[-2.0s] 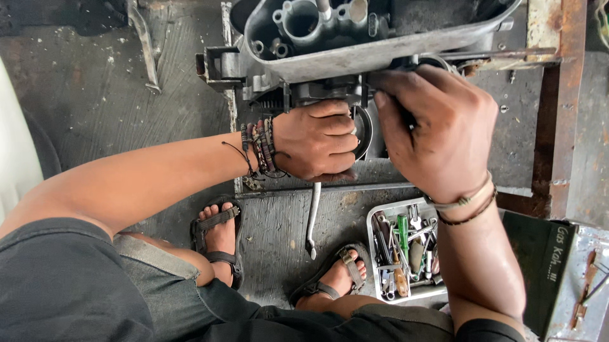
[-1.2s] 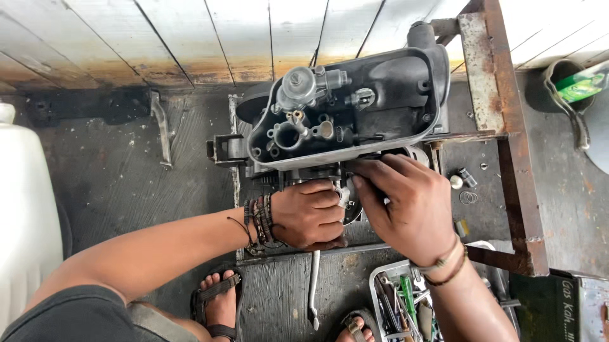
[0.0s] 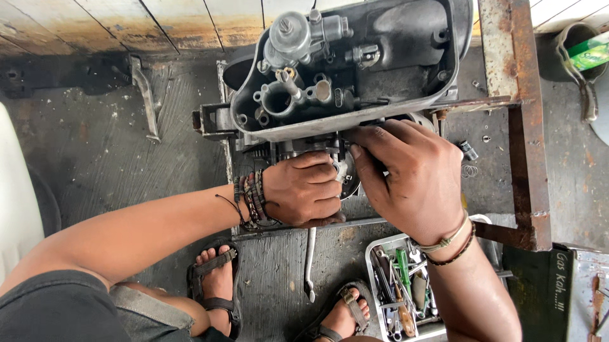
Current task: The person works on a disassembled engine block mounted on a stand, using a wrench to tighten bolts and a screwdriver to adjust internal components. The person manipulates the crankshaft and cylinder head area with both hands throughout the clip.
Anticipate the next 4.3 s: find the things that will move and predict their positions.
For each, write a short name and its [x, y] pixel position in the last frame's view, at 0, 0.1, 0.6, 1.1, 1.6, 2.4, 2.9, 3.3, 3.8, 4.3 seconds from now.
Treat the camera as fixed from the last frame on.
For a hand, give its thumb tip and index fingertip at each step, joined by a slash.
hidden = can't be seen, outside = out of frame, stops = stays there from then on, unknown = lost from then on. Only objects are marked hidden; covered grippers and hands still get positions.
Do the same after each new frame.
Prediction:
small dark folded sandpaper strip: [346, 142] [346, 141] [344, 142] [341, 142] [344, 143] [350, 142] [361, 137] [360, 137] [348, 143] [360, 138]
right hand: [359, 145]/[353, 141] [358, 148]/[351, 141] [359, 148]/[349, 140] [361, 149]/[348, 140] [359, 146]/[349, 143] [362, 145]/[355, 140] [377, 143]/[369, 143] [374, 146]/[367, 142] [365, 147]/[359, 141] [375, 145]/[365, 140]

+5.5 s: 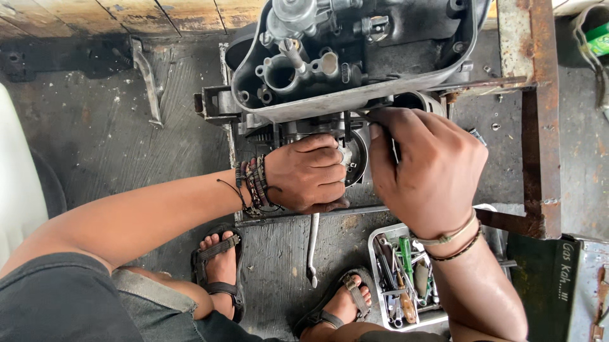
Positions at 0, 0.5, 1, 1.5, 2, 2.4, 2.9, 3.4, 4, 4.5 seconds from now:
small dark folded sandpaper strip: [363, 118] [360, 118] [354, 118] [356, 121] [364, 122] [305, 161] [283, 167] [229, 131] [260, 127] [248, 125]
left hand: [348, 205]/[331, 189] [349, 206]/[331, 187] [349, 206]/[332, 186] [349, 205]/[333, 187] [347, 205]/[332, 188] [312, 195]/[323, 175] [264, 161]/[293, 163] [224, 142]/[231, 134] [254, 144]/[256, 119] [240, 130]/[247, 120]
right hand: [376, 123]/[372, 122] [373, 123]/[369, 125] [368, 123]/[366, 121] [367, 126]/[364, 123] [380, 126]/[373, 126] [333, 175]/[318, 151] [328, 193]/[351, 160] [279, 189]/[287, 165] [281, 180]/[292, 156] [279, 180]/[291, 156]

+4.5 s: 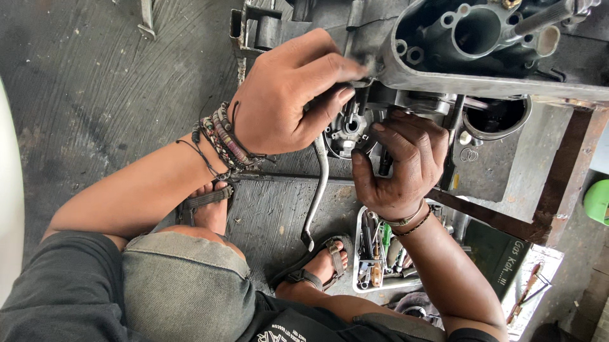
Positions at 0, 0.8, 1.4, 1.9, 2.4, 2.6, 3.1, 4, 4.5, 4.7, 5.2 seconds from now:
small dark folded sandpaper strip: [362, 83] [367, 85] [384, 84] [376, 86] [374, 84] [376, 85] [368, 82] [368, 80] [381, 86] stops
left hand: [349, 86]/[361, 76] [360, 84]/[361, 81] [380, 82]/[382, 84] [367, 84]/[365, 83] [365, 84]/[363, 82] [362, 84]/[362, 85] [358, 82]/[357, 81] [359, 78]/[357, 80] [365, 83]/[365, 84] stops
right hand: [358, 154]/[376, 129] [358, 153]/[375, 130] [347, 149]/[361, 127] [349, 147]/[355, 129] stops

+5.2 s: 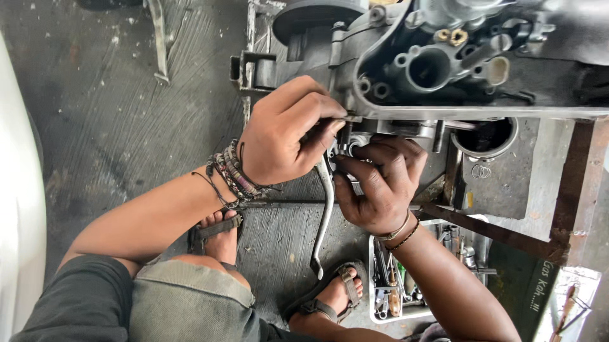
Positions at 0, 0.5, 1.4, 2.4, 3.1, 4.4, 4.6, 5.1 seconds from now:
small dark folded sandpaper strip: [351, 119] [355, 117] [356, 120] [356, 119] [360, 123] [361, 128] [355, 123] [355, 124]

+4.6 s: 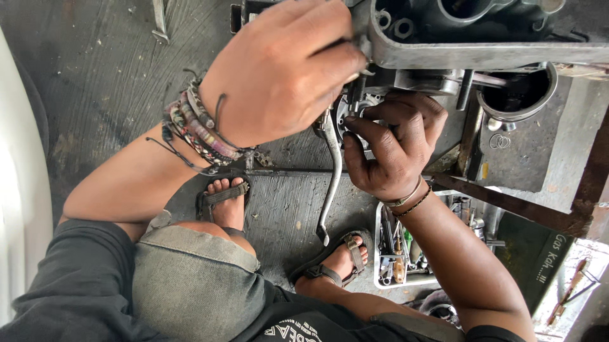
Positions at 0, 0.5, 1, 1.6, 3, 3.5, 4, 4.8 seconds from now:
small dark folded sandpaper strip: [367, 72] [368, 74] [371, 76] [371, 79] [373, 66] [374, 63] [374, 63] [366, 60]
left hand: [356, 60]/[347, 68] [358, 65]/[350, 69] [353, 57]/[340, 75] [366, 72]/[361, 69] [366, 51]/[362, 61] [368, 55]/[365, 59] [370, 58]/[367, 62] [359, 54]/[357, 59]

